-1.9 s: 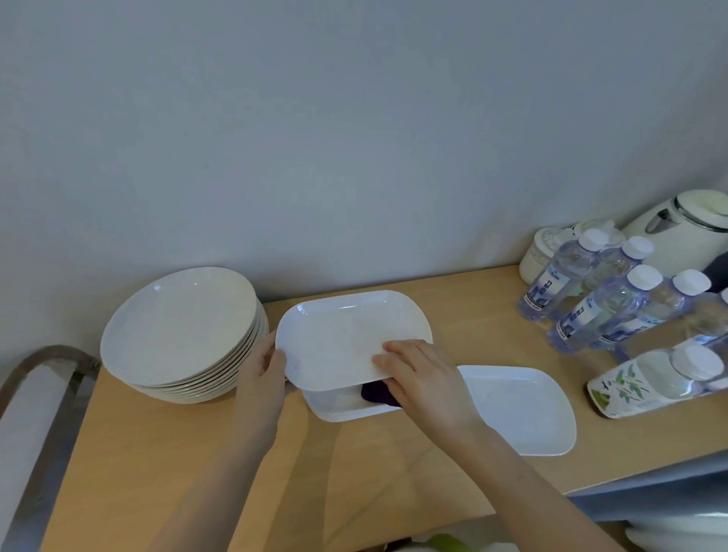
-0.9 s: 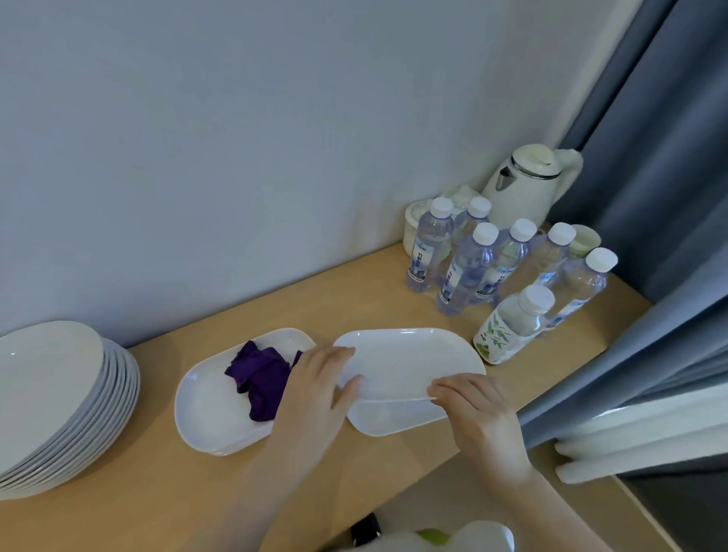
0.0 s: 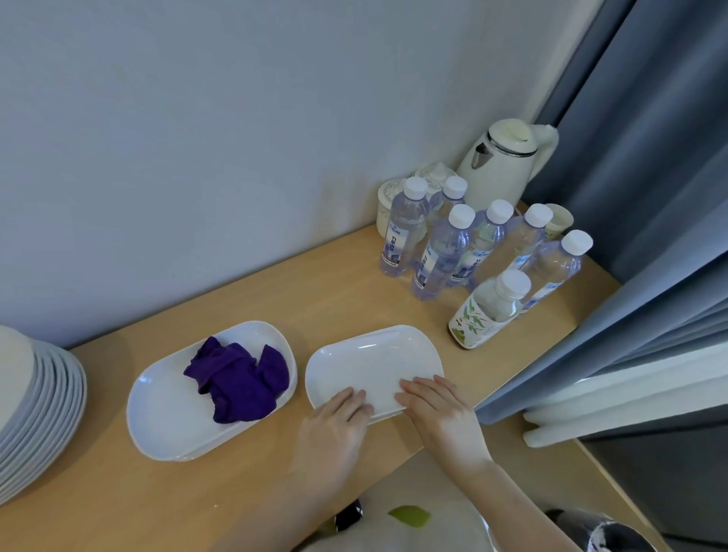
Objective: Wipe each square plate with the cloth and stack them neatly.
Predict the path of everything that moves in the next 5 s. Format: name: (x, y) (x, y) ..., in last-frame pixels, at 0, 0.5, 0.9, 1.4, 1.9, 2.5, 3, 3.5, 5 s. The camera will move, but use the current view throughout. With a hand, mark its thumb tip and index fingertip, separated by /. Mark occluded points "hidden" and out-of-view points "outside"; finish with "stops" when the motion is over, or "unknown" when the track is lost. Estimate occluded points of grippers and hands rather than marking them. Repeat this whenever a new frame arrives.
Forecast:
purple cloth: (238, 379) (238, 379) (238, 379) (238, 379) (207, 373) (201, 357) (160, 408) (224, 368) (162, 399)
left hand: (358, 444)/(368, 426) (371, 452)/(372, 435) (363, 455)/(371, 433) (306, 401)/(312, 383) (144, 428)/(125, 400) (181, 457)/(141, 380) (184, 452)/(126, 375) (185, 450)/(136, 380) (190, 453)/(144, 379)
right hand: (413, 403)/(402, 402) (405, 420)/(403, 394) (402, 415)/(404, 393) (348, 373)/(348, 348) (195, 393)/(208, 341) (202, 363)/(211, 327) (159, 439)/(142, 413) (244, 374)/(230, 347) (161, 419)/(146, 394)

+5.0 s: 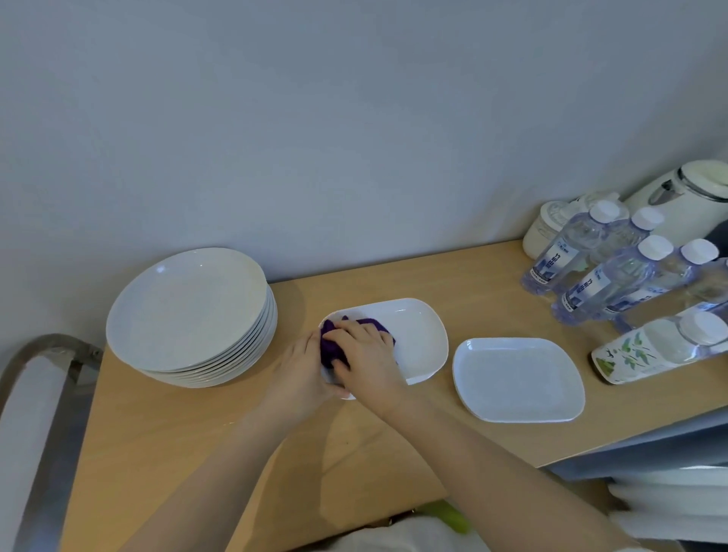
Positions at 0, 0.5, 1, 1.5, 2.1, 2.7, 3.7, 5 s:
white rounded rectangular plate: (402, 345) (402, 345) (402, 345) (370, 346) (376, 346) (369, 344) (368, 339) (314, 302)
purple cloth: (344, 341) (406, 345) (393, 322) (396, 328) (408, 315) (393, 321) (394, 319) (389, 345)
left hand: (353, 393)/(323, 323) (347, 388)/(316, 324) (340, 352)/(317, 336) (319, 353)/(320, 346) (313, 354)/(313, 347) (305, 354)/(308, 354) (305, 337)/(311, 333) (246, 301)/(250, 288)
right hand: (337, 358)/(326, 334) (417, 358)/(398, 337) (391, 334)/(392, 306) (407, 348)/(400, 331) (419, 324)/(411, 300) (403, 330)/(395, 305) (407, 328)/(396, 307) (400, 332)/(394, 312)

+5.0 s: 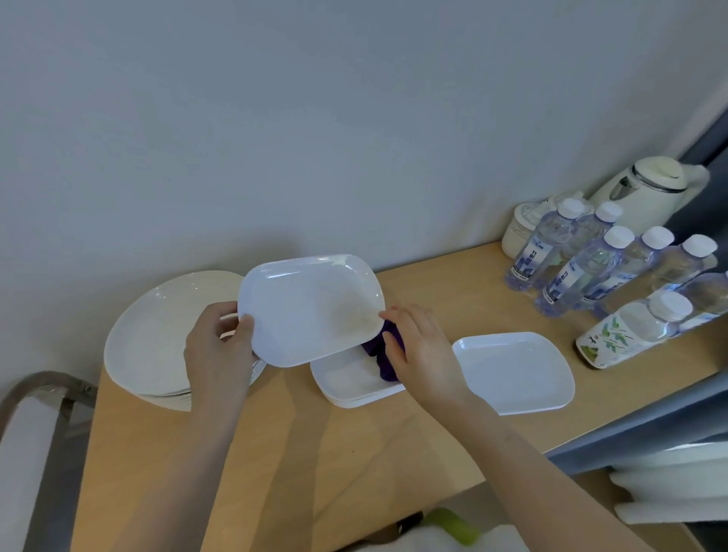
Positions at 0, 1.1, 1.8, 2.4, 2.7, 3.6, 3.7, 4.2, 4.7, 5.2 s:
white rounded rectangular plate: (312, 310) (488, 338) (520, 372) (513, 369) (508, 371) (514, 371) stops
purple cloth: (386, 348) (407, 348) (407, 348) (407, 348) (407, 348) (407, 348) (407, 348) (381, 335) (380, 337) (342, 339)
left hand: (245, 317)/(248, 304) (413, 323)/(425, 318) (487, 453)/(508, 422) (485, 442)/(500, 414) (495, 441)/(497, 413) (486, 416)/(491, 397) (469, 397)/(477, 383) (335, 364)/(333, 338) (330, 377)/(318, 338) (354, 400)/(322, 331)
right hand: (395, 335)/(388, 316) (518, 369)/(496, 351) (551, 416)/(533, 397) (544, 408)/(525, 387) (518, 425)/(521, 392) (505, 377)/(504, 359) (490, 374)/(490, 358) (380, 344)/(385, 314) (384, 365)/(378, 327) (333, 354)/(328, 330)

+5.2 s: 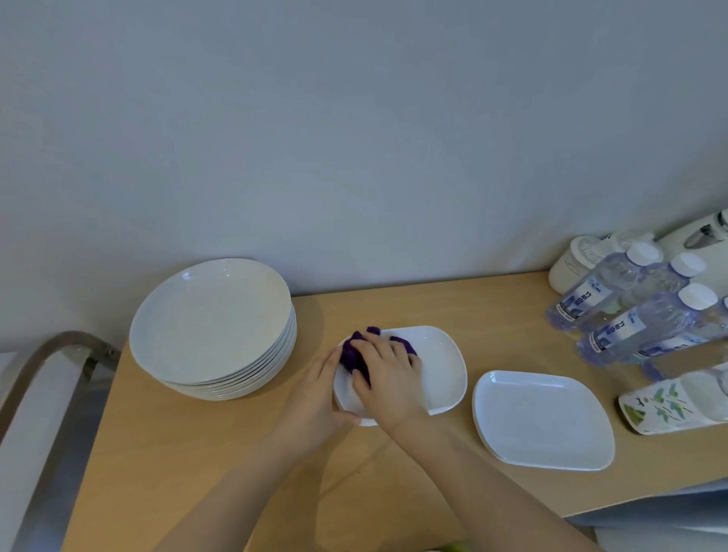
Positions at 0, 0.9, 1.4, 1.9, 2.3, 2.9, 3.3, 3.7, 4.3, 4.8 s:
white rounded rectangular plate: (428, 371) (428, 371) (428, 371) (428, 371) (428, 371) (428, 371) (395, 376) (391, 378) (369, 379) (362, 365)
purple cloth: (366, 353) (406, 345) (381, 346) (373, 385) (418, 355) (396, 358) (423, 350) (416, 348) (384, 346) (418, 349)
left hand: (370, 420)/(346, 340) (354, 407)/(340, 354) (356, 409)/(341, 349) (355, 406)/(341, 350) (352, 405)/(339, 355) (342, 389)/(337, 351) (338, 392)/(339, 363) (329, 391)/(331, 367) (307, 382)/(311, 370) (293, 357)/(296, 344)
right hand: (355, 367)/(352, 340) (412, 352)/(407, 328) (383, 355)/(382, 334) (381, 393)/(367, 373) (423, 362)/(422, 340) (398, 405)/(391, 369) (434, 379)/(427, 347) (418, 361)/(419, 329) (388, 360)/(385, 330) (426, 364)/(428, 333)

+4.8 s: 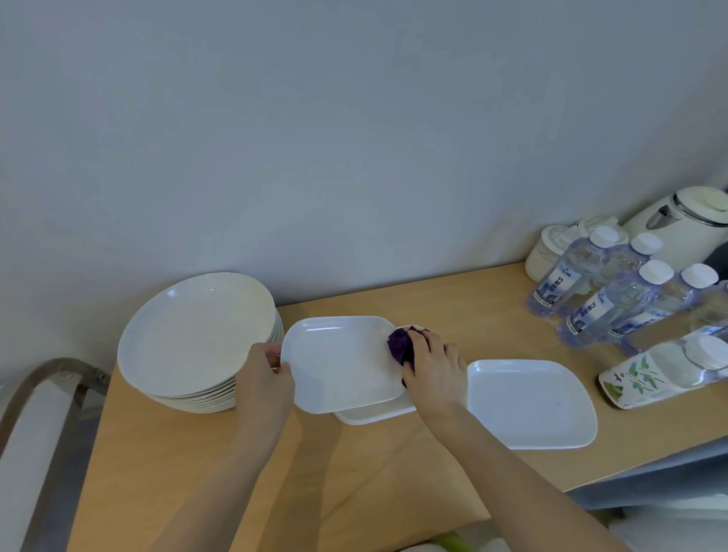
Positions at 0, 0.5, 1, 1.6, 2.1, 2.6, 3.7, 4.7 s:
white rounded rectangular plate: (345, 363) (324, 333) (323, 325) (374, 310) (451, 314) (528, 346) (546, 399) (531, 401)
purple cloth: (404, 346) (406, 352) (411, 366) (428, 377) stops
left hand: (280, 363)/(282, 350) (259, 330)/(259, 318) (259, 324)/(262, 309) (295, 310)/(298, 292) (377, 314)/(388, 296) (440, 329)/(456, 322) (525, 473)/(527, 450) (519, 462)/(512, 425)
right hand: (411, 359)/(412, 330) (407, 363)/(410, 333) (433, 339)/(422, 323) (443, 335)/(441, 304) (463, 379)/(465, 351) (538, 399)/(521, 371) (560, 462)/(547, 425) (534, 422)/(535, 396)

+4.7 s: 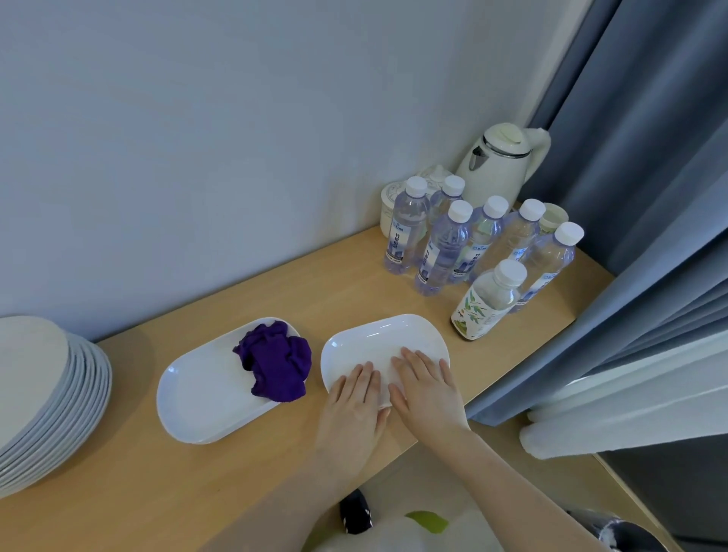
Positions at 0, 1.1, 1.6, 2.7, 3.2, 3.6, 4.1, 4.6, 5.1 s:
purple cloth: (275, 361) (257, 348) (190, 368) (220, 343) (201, 359) (253, 341) (186, 395) (258, 358) (218, 361)
left hand: (385, 420)/(376, 387) (201, 424)/(169, 386) (206, 433)/(177, 390) (200, 431)/(167, 374) (203, 431)/(167, 375) (200, 428)/(163, 378) (206, 435)/(175, 374) (206, 429)/(169, 380) (192, 409)/(176, 392)
right hand: (393, 378)/(396, 352) (262, 362)/(253, 327) (183, 385)/(170, 364) (223, 352)/(217, 330) (213, 366)/(192, 345) (263, 355)/(255, 328) (190, 410)/(178, 380) (269, 369)/(258, 343) (225, 378)/(213, 349)

